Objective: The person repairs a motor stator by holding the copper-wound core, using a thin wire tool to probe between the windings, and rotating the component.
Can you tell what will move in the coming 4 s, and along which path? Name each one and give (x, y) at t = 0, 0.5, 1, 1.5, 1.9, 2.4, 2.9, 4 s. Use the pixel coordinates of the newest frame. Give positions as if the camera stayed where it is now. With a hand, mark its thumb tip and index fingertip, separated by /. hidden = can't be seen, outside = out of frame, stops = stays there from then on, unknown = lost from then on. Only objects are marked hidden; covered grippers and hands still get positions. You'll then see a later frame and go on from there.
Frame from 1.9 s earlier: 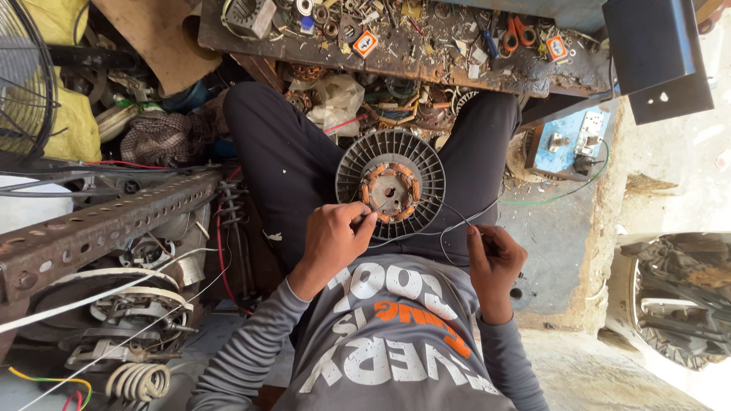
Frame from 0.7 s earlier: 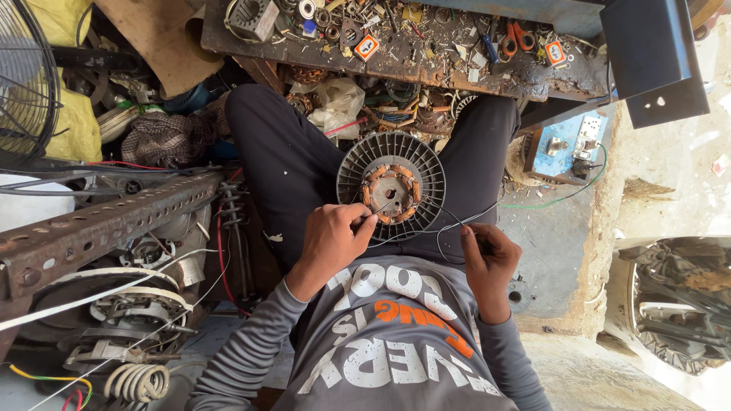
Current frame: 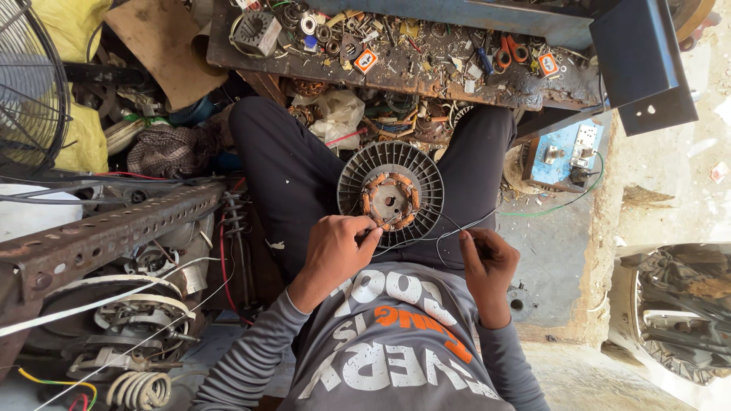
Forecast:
left hand: (382, 228)/(373, 233) (382, 229)/(369, 236) (380, 229)/(369, 235) (378, 231)/(367, 236) (378, 235)/(362, 243) stops
right hand: (464, 232)/(464, 235) (461, 236)/(462, 239) (451, 240)/(451, 245) (445, 246)/(445, 250) (442, 248)/(443, 252) (443, 247)/(444, 251) (452, 239)/(452, 244) (459, 231)/(460, 237)

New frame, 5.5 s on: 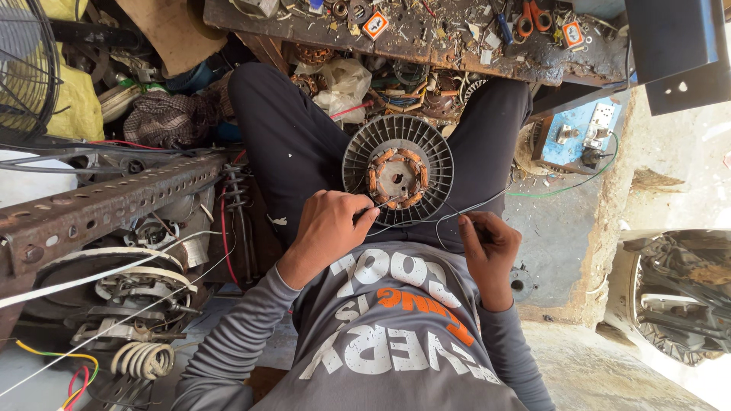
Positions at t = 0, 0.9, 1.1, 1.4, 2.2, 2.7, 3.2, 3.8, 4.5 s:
thin two-lead test wire: (443, 219) (445, 218) (445, 219) (446, 219) (445, 224) (447, 224) (454, 221) (451, 227) (459, 222)
left hand: (378, 209)/(364, 215) (379, 209)/(366, 213) (380, 209)/(366, 214) (381, 210)/(366, 215) (372, 227)/(362, 230) (374, 235)/(363, 237) (372, 234)/(361, 236) (369, 238)/(362, 237) (367, 213)/(367, 221)
right hand: (463, 216)/(463, 221) (467, 213)/(467, 218) (467, 213)/(467, 219) (468, 213)/(469, 218) (477, 208)/(477, 214) (477, 209)/(478, 215) (479, 208)/(482, 212) (479, 206)/(480, 208) (507, 206)/(506, 204)

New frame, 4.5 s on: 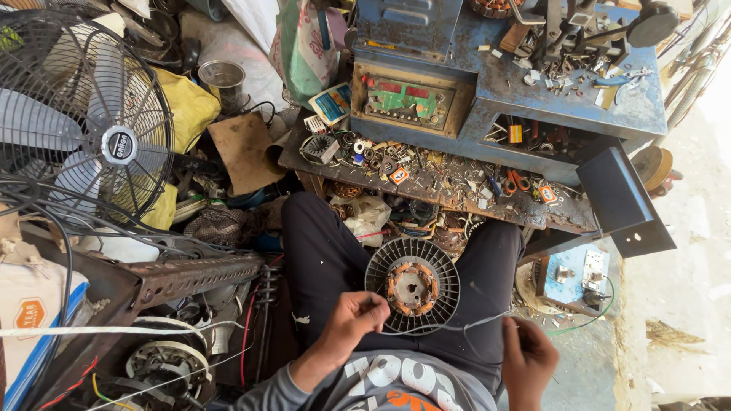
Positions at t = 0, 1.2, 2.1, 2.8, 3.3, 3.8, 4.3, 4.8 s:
thin two-lead test wire: (466, 328) (469, 308) (442, 289) (535, 268) (559, 268) (572, 289) outside outside
left hand: (389, 308)/(389, 317) (457, 308)/(461, 308) unknown
right hand: (508, 321)/(507, 320) (447, 327)/(449, 320) (698, 334)/(700, 343) outside (703, 237)/(704, 219) (567, 91)/(562, 79) outside outside

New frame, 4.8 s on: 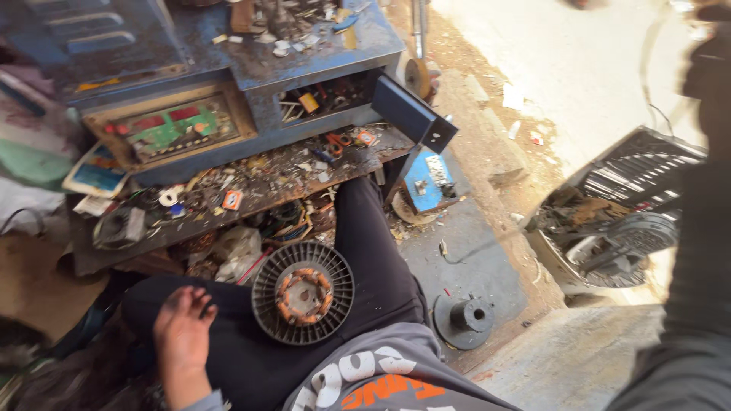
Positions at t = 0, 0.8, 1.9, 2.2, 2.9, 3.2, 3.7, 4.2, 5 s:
stator with orange copper windings: (304, 296) (304, 296) (304, 296) (304, 296) (304, 296) (304, 296) (305, 258) (294, 237) (312, 263)
gray ribbed plastic spool: (303, 292) (303, 292) (303, 292) (303, 292) (338, 266) (303, 252) (299, 249) (323, 274) (311, 273)
thin two-lead test wire: (645, 74) (441, 92) hidden hidden hidden hidden hidden hidden hidden
left hand: (183, 298)/(187, 291) (159, 314)/(152, 296) (186, 306)/(189, 292) (270, 250)/(276, 233) (177, 228)/(180, 226) (201, 233)/(203, 233) (275, 225)/(282, 220) (286, 236)/(301, 223) (246, 220)/(218, 210)
right hand: (712, 48)/(704, 34) (439, 30)/(434, 24) outside (290, 237)/(272, 203) (304, 212)/(302, 225) (290, 200)/(287, 195) (326, 283)/(287, 252) (306, 263)/(288, 212) (327, 286)/(305, 234)

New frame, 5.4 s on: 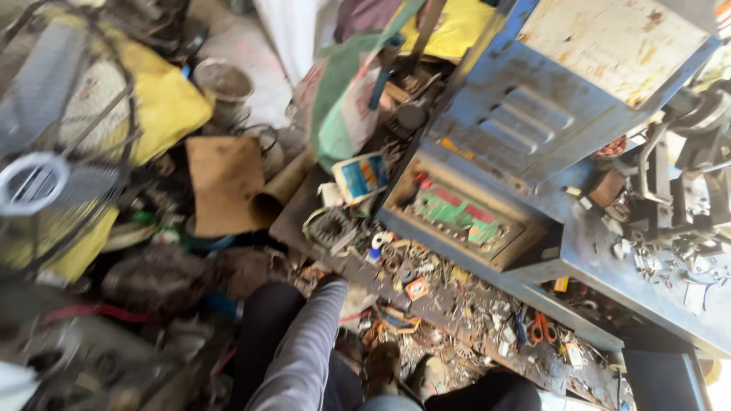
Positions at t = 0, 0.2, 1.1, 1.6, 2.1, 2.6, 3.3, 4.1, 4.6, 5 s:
stator with orange copper windings: outside outside (476, 387) (493, 310) (513, 349) (513, 349) (513, 349) (513, 349) hidden hidden
stator with reddish copper windings: hidden hidden (367, 290) (379, 338) outside outside outside outside outside outside
left hand: (355, 263)/(353, 236) (354, 260)/(353, 235) (369, 302)/(376, 275) (381, 364)/(384, 304) outside/(417, 390) outside outside outside outside outside
right hand: (395, 358)/(436, 315) (391, 349)/(430, 309) (439, 410)/(480, 369) (444, 307)/(482, 293) (460, 366)/(486, 347) (468, 379)/(475, 375) outside outside outside outside

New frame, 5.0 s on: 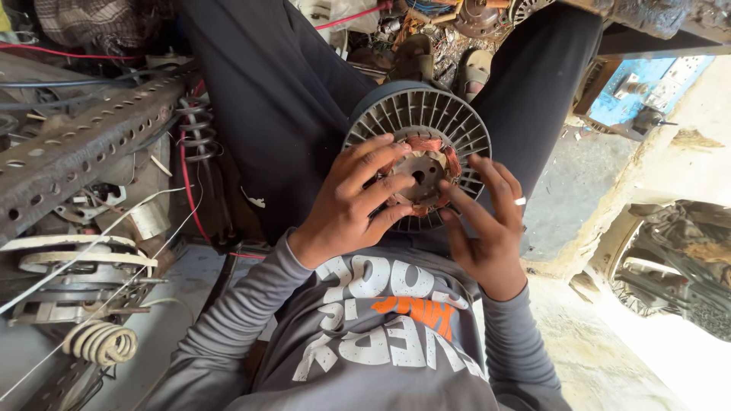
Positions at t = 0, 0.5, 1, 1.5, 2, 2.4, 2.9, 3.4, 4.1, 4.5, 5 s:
stator with reddish copper windings: (420, 176) (430, 168) (427, 163) (428, 163) (428, 165) (425, 164) (424, 165) (425, 179) (371, 57) (340, 15) (376, 18)
left hand: (410, 208)/(406, 179) (389, 178)/(388, 166) (421, 213)/(420, 195) (412, 207)/(414, 185) (418, 211)/(412, 194) (413, 206)/(412, 201) (409, 205)/(403, 205) (415, 216)/(415, 202) (390, 94)/(355, 13) (368, 43)/outside (406, 62)/outside
right hand: (447, 209)/(447, 185) (453, 192)/(456, 184) (466, 195)/(481, 191) (433, 208)/(443, 197) (446, 201)/(461, 200) (457, 198)/(471, 196) (461, 208)/(474, 207) (462, 220)/(482, 197) (539, 81)/(563, 56) outside (478, 62)/outside

